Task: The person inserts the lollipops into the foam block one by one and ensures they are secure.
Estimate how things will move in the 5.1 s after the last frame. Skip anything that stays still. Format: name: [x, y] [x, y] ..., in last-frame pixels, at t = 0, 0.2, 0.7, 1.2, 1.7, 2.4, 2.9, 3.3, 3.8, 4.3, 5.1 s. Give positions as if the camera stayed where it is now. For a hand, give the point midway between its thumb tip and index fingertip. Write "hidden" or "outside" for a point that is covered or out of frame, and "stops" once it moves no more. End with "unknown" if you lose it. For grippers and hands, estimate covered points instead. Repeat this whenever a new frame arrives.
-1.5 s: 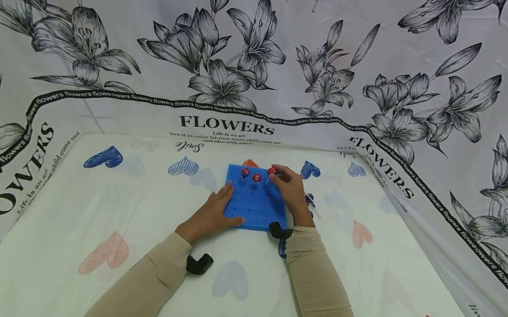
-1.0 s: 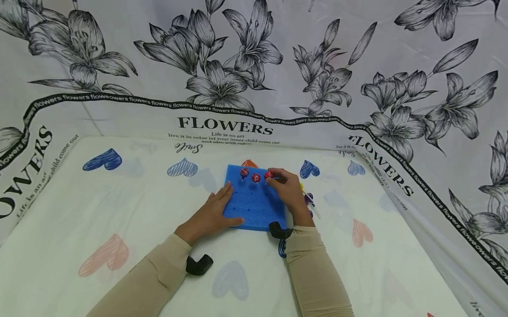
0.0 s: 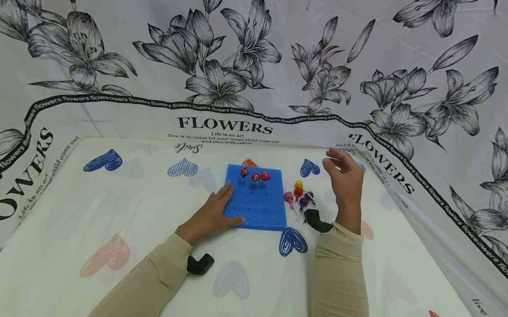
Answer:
yellow lollipop: [298, 185] [298, 185] [298, 185] [298, 185] [297, 185] [318, 166] [332, 156] [332, 150] [326, 150] [309, 153] [262, 160]
right hand: [322, 154] [326, 154] [309, 163] [296, 176] [296, 180] [315, 163] [327, 153] [328, 148] [326, 146] [308, 151] [258, 159]

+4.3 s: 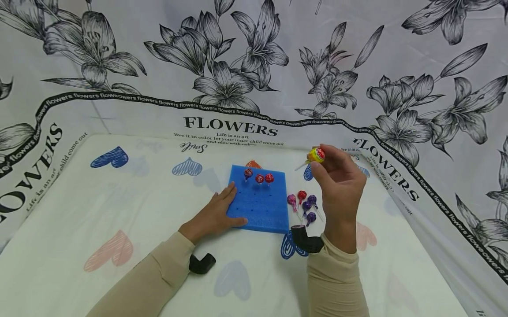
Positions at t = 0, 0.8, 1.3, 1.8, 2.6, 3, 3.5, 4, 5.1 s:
yellow lollipop: [317, 155] [269, 161] [252, 169] [245, 176] [241, 181] stops
right hand: [314, 154] [264, 160] [247, 168] [239, 175] [235, 181] [235, 182] [243, 174] [260, 167] [329, 156]

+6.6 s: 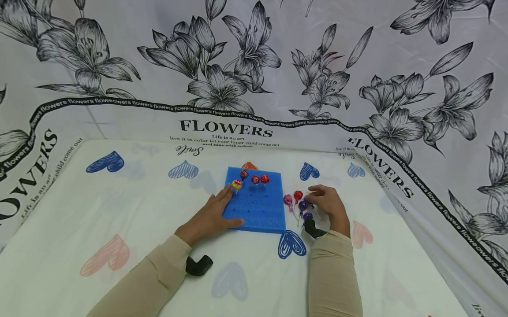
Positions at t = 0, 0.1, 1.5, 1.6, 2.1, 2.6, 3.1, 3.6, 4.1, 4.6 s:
purple and red lollipop: [307, 199] [307, 199] [343, 169] [344, 167] [353, 165] [361, 166] [354, 166] [326, 163] [306, 161] [288, 162]
right hand: [302, 194] [302, 194] [338, 167] [339, 166] [349, 165] [360, 166] [351, 166] [324, 164] [302, 160] [283, 162]

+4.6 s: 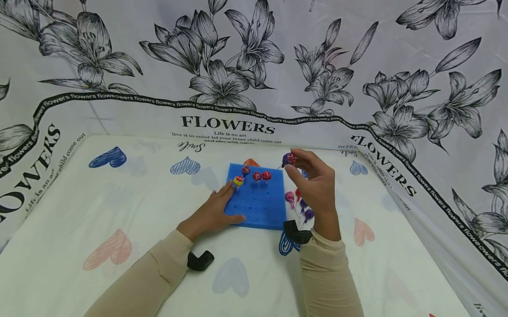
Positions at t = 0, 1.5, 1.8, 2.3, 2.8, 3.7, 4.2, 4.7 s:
purple and red lollipop: [290, 159] [258, 178] [257, 180] stops
right hand: [285, 159] [251, 179] [250, 181] [248, 183] [255, 181] [290, 174] [305, 173] [313, 171]

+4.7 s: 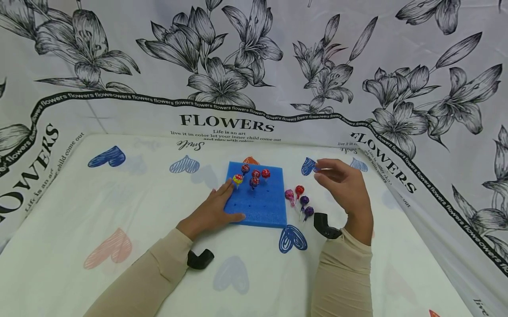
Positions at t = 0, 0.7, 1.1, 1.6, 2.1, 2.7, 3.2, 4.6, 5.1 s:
red lollipop: [299, 189] [299, 189] [299, 189] [299, 189] [306, 183] [318, 169] [328, 161] [323, 157] [307, 156]
right hand: [312, 169] [306, 174] [299, 180] [295, 186] [302, 180] [312, 169] [322, 160] [319, 156] [304, 156]

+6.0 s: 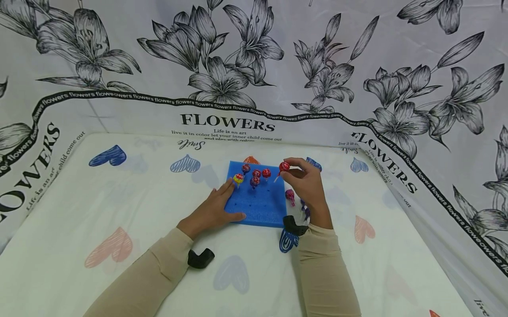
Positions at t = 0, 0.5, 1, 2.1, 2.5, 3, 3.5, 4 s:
red lollipop: [284, 167] [279, 172] [275, 176] [272, 180] [270, 180] stops
right hand: [277, 167] [272, 173] [268, 176] [265, 183] [266, 182] [276, 174] [293, 170] [325, 170]

